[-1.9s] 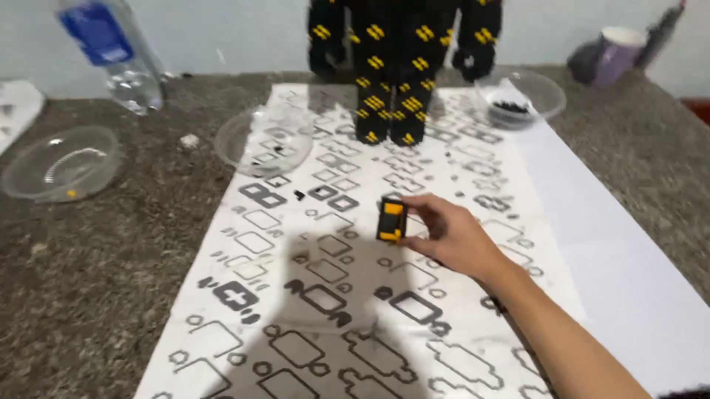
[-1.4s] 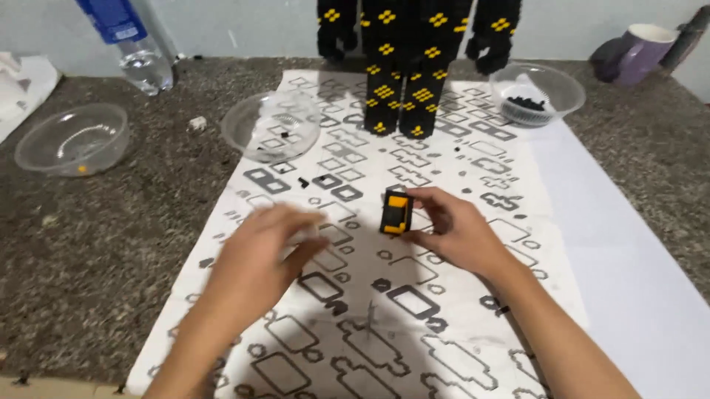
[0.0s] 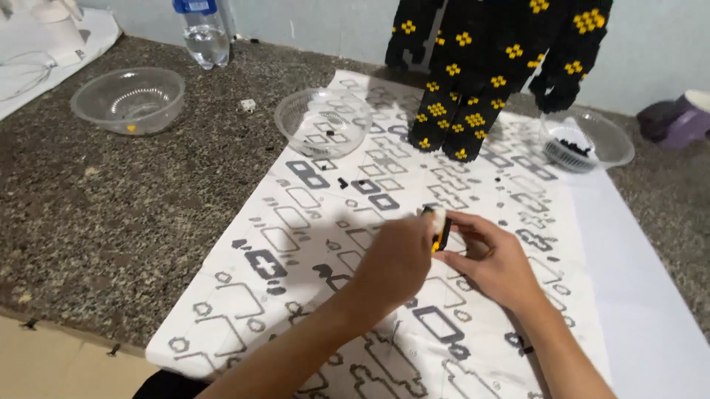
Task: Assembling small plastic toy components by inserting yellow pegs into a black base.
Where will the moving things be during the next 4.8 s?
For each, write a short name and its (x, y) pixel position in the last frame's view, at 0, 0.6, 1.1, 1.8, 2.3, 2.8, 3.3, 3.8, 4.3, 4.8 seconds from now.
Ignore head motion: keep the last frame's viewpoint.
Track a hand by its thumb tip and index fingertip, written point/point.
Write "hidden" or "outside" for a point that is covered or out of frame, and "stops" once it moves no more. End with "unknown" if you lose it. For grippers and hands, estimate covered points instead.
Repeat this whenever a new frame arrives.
black and yellow brick base: (439, 232) (439, 232) (431, 224) (434, 230) (434, 230) (438, 232) (440, 226) (472, 220) (466, 224) (476, 226)
small white plastic tool: (438, 221) (433, 215) (435, 231) (427, 225) (430, 225) (409, 209) hidden hidden hidden hidden
left hand: (430, 231)/(428, 235) (431, 230)/(429, 237) (427, 234)/(426, 251) (424, 232)/(422, 257) (425, 232)/(424, 253) (399, 215)/(408, 212) (437, 212)/(439, 204) (454, 215)/(452, 213) (451, 210)/(461, 203) (460, 217)/(469, 203)
right hand: (437, 259)/(443, 213) (437, 257)/(443, 213) (435, 256)/(442, 214) (436, 258)/(443, 215) (437, 258)/(444, 214) (457, 254)/(446, 204) (461, 229)/(459, 198) (465, 233)/(469, 199) (462, 241)/(486, 206) (475, 239)/(493, 204)

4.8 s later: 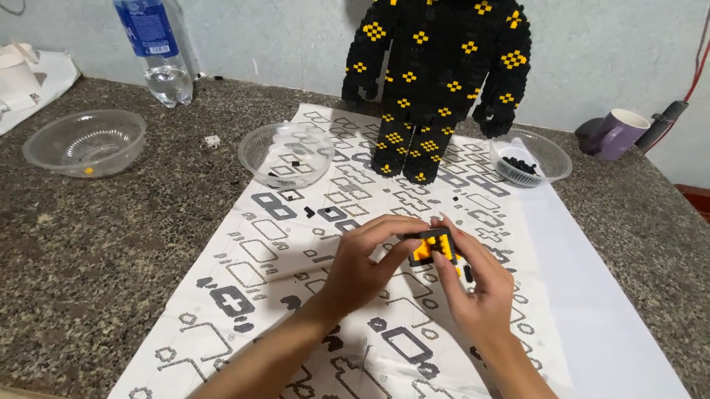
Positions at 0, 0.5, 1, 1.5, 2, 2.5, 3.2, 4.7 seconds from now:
black and yellow brick base: (432, 247) (430, 258) (391, 239) (413, 256) (422, 260) (423, 264) (423, 271) (416, 275)
left hand: (415, 240)/(423, 226) (418, 268)/(433, 236) (399, 230)/(405, 227) (417, 244)/(432, 233) (431, 294)/(444, 244) (431, 276)/(436, 246) (422, 255)/(437, 239) (415, 260)/(427, 252)
right hand: (432, 259)/(445, 225) (437, 263)/(430, 236) (411, 272)/(420, 231) (406, 277)/(434, 215) (416, 274)/(432, 234) (416, 279)/(426, 237) (426, 282)/(424, 243) (442, 267)/(408, 249)

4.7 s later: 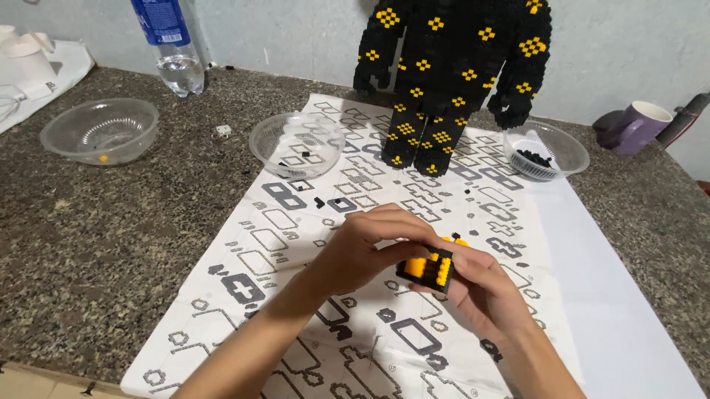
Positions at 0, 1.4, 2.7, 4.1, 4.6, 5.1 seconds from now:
black and yellow brick base: (427, 268) (433, 251) (443, 250) (407, 257) stops
small white plastic tool: hidden hidden hidden hidden (393, 231) (402, 245)
left hand: (427, 252)/(439, 244) (428, 242)/(434, 224) (424, 241)/(419, 238) (379, 231)/(388, 224) (382, 242)/(377, 239) (402, 252)/(400, 262)
right hand: (454, 261)/(419, 242) (453, 252)/(437, 217) (438, 245)/(431, 229) (411, 289)/(419, 233) (415, 266)/(412, 237) (421, 265)/(415, 228)

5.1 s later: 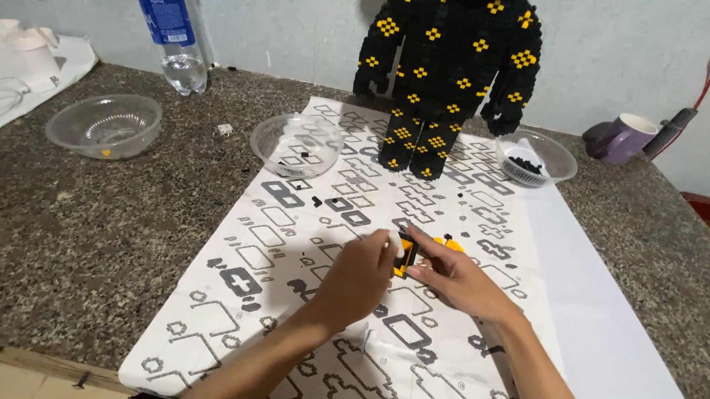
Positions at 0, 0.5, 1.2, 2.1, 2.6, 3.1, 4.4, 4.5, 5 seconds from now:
small white plastic tool: (395, 244) (399, 253) (389, 239) hidden hidden (347, 243) (347, 243) (347, 243) hidden
left hand: (395, 251)/(394, 260) (393, 243)/(384, 272) (391, 245)/(394, 281) (350, 228)/(347, 234) (356, 212)/(371, 218) (362, 194)/(369, 195) (344, 203)/(353, 208) (354, 204)/(361, 208) (376, 215)/(381, 214)
right hand: (413, 263)/(408, 227) (407, 281)/(406, 230) (404, 278)/(405, 229) (408, 278)/(412, 230) (465, 258)/(457, 246) (447, 243)/(440, 229) (455, 246)/(448, 230) (440, 248)/(440, 231) (464, 247)/(454, 228)

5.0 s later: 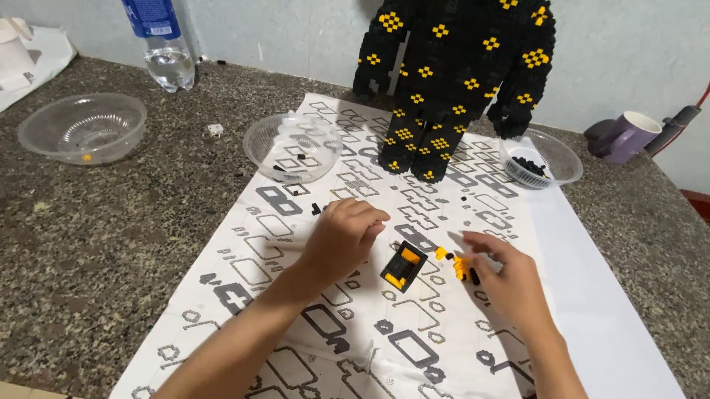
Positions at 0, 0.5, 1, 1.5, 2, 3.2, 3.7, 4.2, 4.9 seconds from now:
small yellow brick piece: (440, 254) (445, 245) (428, 255) (431, 256) (429, 249) (429, 245) (429, 247) (433, 249) (434, 263)
left hand: (379, 223)/(385, 222) (405, 234)/(409, 234) (423, 251)/(432, 247) (424, 254)/(433, 248) (426, 252)/(429, 248) (419, 247)/(424, 245) (422, 249)/(427, 245) (423, 250)/(429, 243) (398, 249)/(403, 244)
right hand: (471, 256)/(460, 236) (450, 259)/(451, 232) (438, 263)/(444, 230) (435, 264)/(444, 230) (434, 263)/(439, 229) (440, 257)/(439, 234) (437, 260)/(435, 235) (440, 260)/(439, 232) (443, 260)/(439, 247)

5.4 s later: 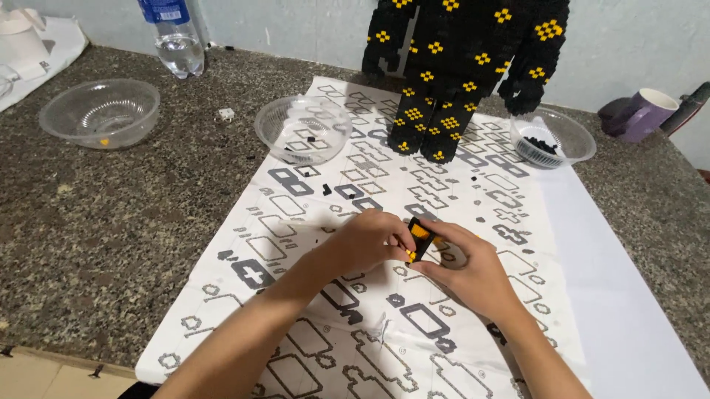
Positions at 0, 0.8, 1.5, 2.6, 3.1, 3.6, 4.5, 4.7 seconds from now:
black and yellow brick base: (418, 239) (427, 228) (432, 245) (422, 236) stops
left hand: (410, 253)/(409, 249) (422, 234)/(423, 231) (372, 203)/(386, 210) (422, 225)/(421, 215) (421, 227)/(424, 212) (420, 223)/(421, 211) (422, 228)/(433, 218) (420, 228)/(429, 218)
right hand: (415, 269)/(421, 221) (435, 245)/(435, 209) (455, 234)/(428, 227) (426, 258)/(428, 224) (425, 263)/(427, 229) (428, 264)/(430, 229) (426, 266)/(437, 223) (427, 268)/(441, 224)

